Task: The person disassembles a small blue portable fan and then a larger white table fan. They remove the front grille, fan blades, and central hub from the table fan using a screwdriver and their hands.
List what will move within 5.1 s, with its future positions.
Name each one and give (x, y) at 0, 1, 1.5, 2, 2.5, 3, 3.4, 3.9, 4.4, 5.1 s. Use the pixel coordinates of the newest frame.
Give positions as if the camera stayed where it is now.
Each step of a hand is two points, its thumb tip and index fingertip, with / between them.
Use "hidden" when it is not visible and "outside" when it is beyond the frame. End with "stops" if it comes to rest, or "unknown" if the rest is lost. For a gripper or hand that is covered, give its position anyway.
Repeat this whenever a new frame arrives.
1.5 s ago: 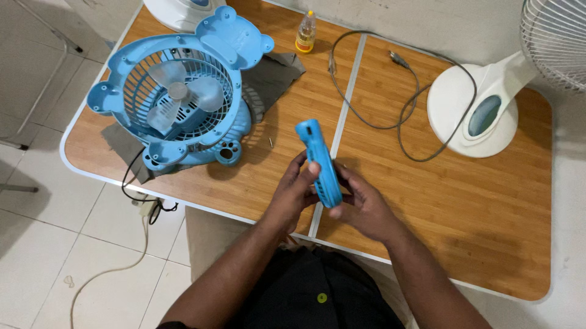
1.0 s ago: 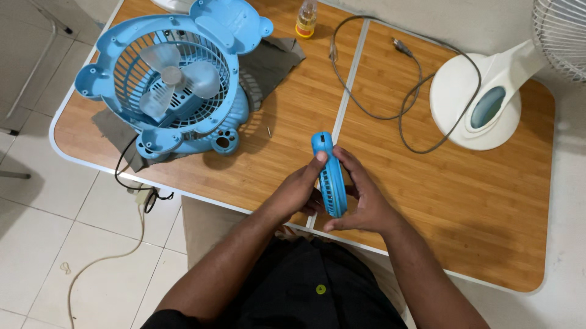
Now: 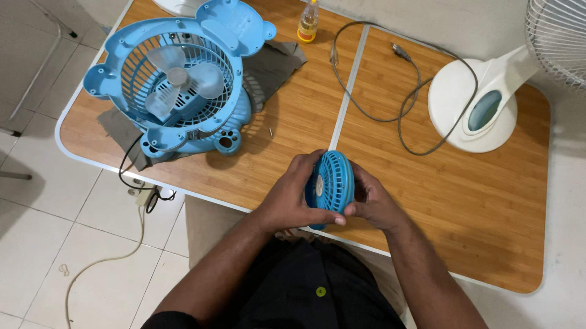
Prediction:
small blue portable fan: (331, 185) (328, 175) (327, 169) (319, 123) (329, 88) (325, 98) (327, 106) (309, 109) stops
left hand: (342, 224)/(322, 151) (332, 175)/(307, 150) (309, 166)/(309, 148) (297, 120)/(301, 116) (333, 126)/(331, 100) (305, 77)/(312, 82) (302, 92)/(313, 84) (268, 79)/(315, 82) (264, 78)/(309, 83) (264, 82)/(310, 85)
right hand: (348, 210)/(334, 161) (337, 191)/(339, 166) (349, 178)/(352, 152) (341, 125)/(341, 110) (332, 94)/(341, 78) (339, 79)/(342, 70) (305, 134)/(357, 66) (323, 118)/(339, 85) (334, 139)/(327, 128) (318, 146)/(344, 113)

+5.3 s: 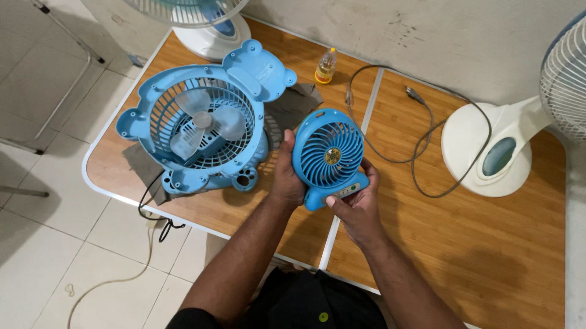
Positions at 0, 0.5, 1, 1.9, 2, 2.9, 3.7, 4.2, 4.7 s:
small blue portable fan: (330, 158) (322, 160) (320, 142) (310, 15) (307, 19) (304, 40) stops
left hand: (283, 132)/(325, 133) (277, 137)/(318, 136) (290, 111)/(318, 122) outside outside (286, 27)/(287, 21) (289, 39)/(286, 17) (315, 102)/(312, 74) (368, 191)/(367, 164)
right hand: (331, 195)/(359, 158) (324, 196)/(347, 165) (330, 160)/(334, 127) (310, 36)/(324, 12) (307, 40)/(322, 18) (307, 51)/(319, 38) (312, 52)/(322, 25) (332, 113)/(344, 91) (383, 216)/(390, 202)

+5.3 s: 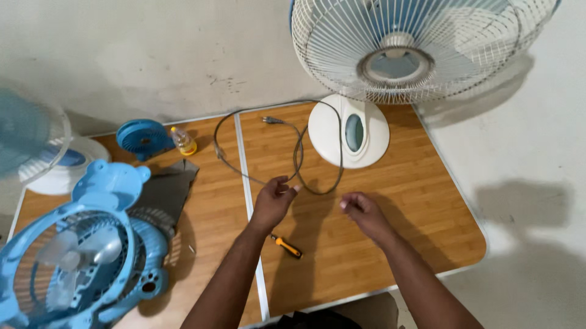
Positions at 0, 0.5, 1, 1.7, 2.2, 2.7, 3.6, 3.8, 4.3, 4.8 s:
white table fan with blue-rimmed wire grille: (385, 73) (385, 73) (385, 73) (374, 83) (304, 133) (278, 161) (259, 186) (257, 187) (242, 174) (239, 170)
left hand: (297, 189)/(285, 179) (292, 124)/(282, 125) (307, 33)/(285, 58) outside/(262, 43) (172, 152)/(206, 144) (150, 218)/(186, 201) (174, 255)/(203, 240) (169, 258)/(204, 242) (126, 245)/(134, 211) (181, 255)/(136, 198)
right hand: (342, 203)/(341, 200) (380, 160)/(364, 162) (490, 105)/(444, 114) (523, 64)/(490, 77) (402, 158)/(427, 102) (297, 222)/(335, 136) (223, 233)/(247, 160) (212, 229)/(234, 156) (175, 218)/(208, 145) (200, 196)/(233, 136)

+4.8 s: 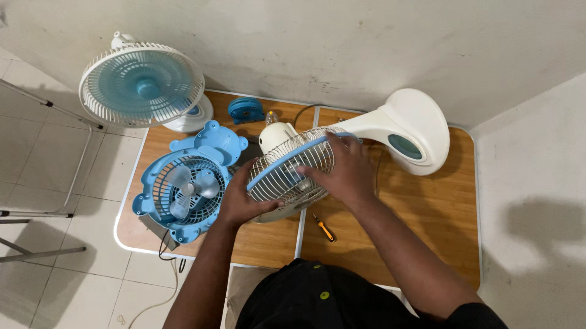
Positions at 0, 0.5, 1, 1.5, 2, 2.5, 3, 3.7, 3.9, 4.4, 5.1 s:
white table fan with blue-rimmed wire grille: (316, 155) (322, 159) (324, 166) (334, 177) (345, 182) (345, 185) (335, 179) (329, 178) (331, 177) (330, 187) (331, 186)
orange and black screwdriver: (324, 228) (324, 228) (324, 228) hidden hidden hidden hidden hidden hidden hidden (362, 216)
left hand: (281, 206)/(255, 159) (277, 194)/(258, 162) (273, 191)/(262, 168) (274, 184)/(270, 172) (267, 179)/(274, 180) (268, 178)/(268, 175) (276, 173)/(251, 168) (328, 146)/(320, 130) (336, 156)/(323, 136) (331, 151)/(323, 139) (321, 140)/(325, 138)
right hand: (302, 173)/(331, 137) (367, 159)/(364, 164) (357, 155)/(351, 161) (370, 166)/(369, 173) (366, 171)/(375, 171) (349, 175)/(372, 174) (327, 167)/(362, 168) (311, 178)/(346, 170) (313, 182)/(346, 173) (353, 212)/(353, 217) (362, 224)/(365, 222)

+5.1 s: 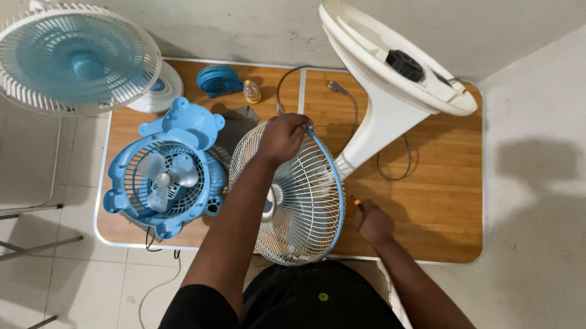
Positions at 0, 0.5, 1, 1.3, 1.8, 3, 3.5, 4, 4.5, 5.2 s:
orange and black screwdriver: (359, 206) (341, 156) (329, 146) (331, 145) (327, 142) (325, 145) (327, 143) (327, 143) (329, 145) (326, 140)
right hand: (359, 212)/(363, 208) (345, 165)/(346, 160) (333, 152)/(337, 152) (334, 151)/(336, 150) (329, 146)/(336, 155) (324, 155)/(331, 141) (321, 150)/(335, 144) (322, 150)/(332, 143) (321, 151)/(332, 145) (323, 144)/(332, 154)

